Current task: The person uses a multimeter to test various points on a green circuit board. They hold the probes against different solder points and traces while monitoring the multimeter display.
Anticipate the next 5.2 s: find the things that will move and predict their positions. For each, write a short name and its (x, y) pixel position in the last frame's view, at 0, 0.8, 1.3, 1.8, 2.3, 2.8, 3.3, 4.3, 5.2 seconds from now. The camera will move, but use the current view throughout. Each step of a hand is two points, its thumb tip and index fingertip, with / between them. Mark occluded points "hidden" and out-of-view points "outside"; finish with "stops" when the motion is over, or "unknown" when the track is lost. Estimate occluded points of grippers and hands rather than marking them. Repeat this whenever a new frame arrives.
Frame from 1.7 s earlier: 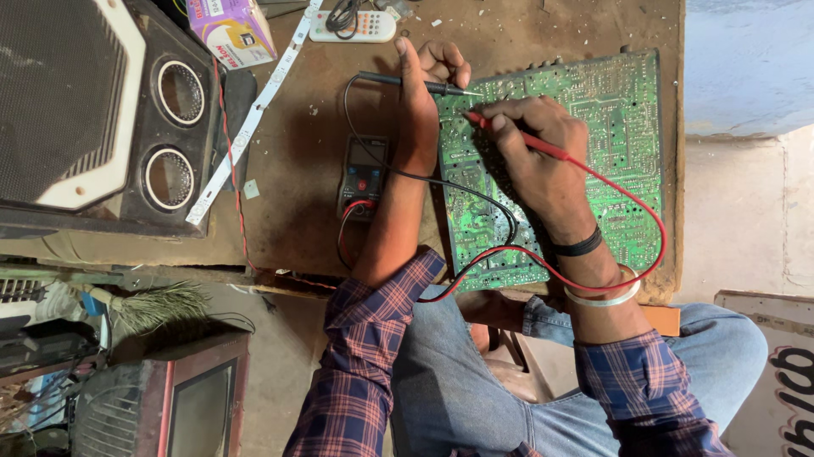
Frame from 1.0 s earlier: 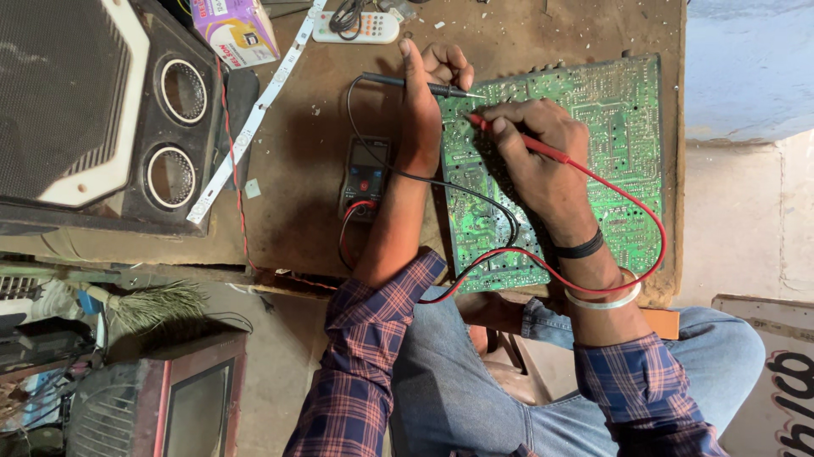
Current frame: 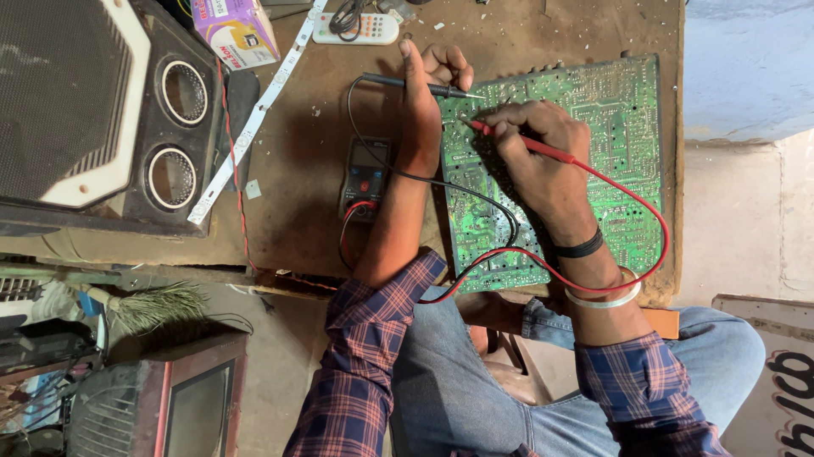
red multimeter probe: (524, 142) (522, 139) (523, 138) (522, 140) (513, 124) (511, 67) (498, 82) (530, 107) (510, 114)
right hand: (503, 127)/(493, 119) (501, 124)/(495, 115) (504, 120)/(496, 113) (504, 122)/(495, 116) (484, 128)/(487, 114) (481, 91)/(486, 85) (471, 102)/(471, 97) (499, 113)/(498, 103) (474, 120)/(475, 111)

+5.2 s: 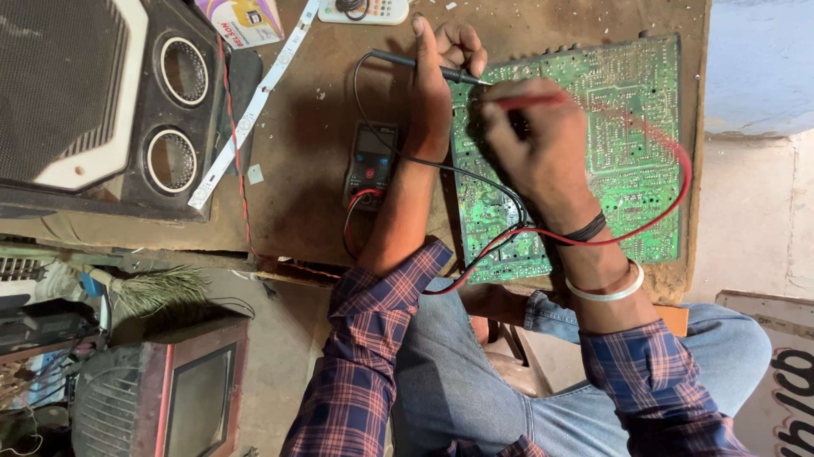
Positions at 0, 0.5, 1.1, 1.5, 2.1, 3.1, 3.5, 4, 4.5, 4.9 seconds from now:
red multimeter probe: (527, 100) (580, 77) (537, 98) (543, 98) (543, 100) (537, 104) (538, 104) (542, 101) (549, 100) (551, 99)
right hand: (488, 106)/(490, 97) (541, 73)/(546, 70) (502, 104)/(503, 97) (507, 104)/(505, 97) (511, 108)/(508, 105) (504, 113)/(502, 105) (503, 112)/(502, 104) (507, 107)/(508, 100) (518, 107)/(516, 105) (521, 107)/(518, 106)

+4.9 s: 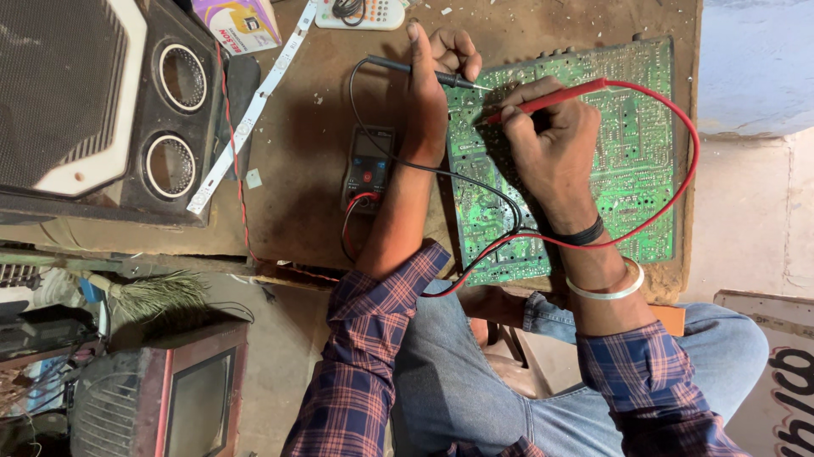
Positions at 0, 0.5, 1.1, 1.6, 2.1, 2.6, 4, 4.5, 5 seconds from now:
red multimeter probe: (544, 102) (548, 100) (565, 99) (559, 97) (563, 98) (561, 97) (558, 99) stops
right hand: (515, 110)/(512, 108) (519, 105)/(517, 104) (537, 105)/(530, 104) (531, 104)/(525, 105) (535, 104)/(529, 106) (533, 102)/(528, 103) (533, 105)/(522, 105) stops

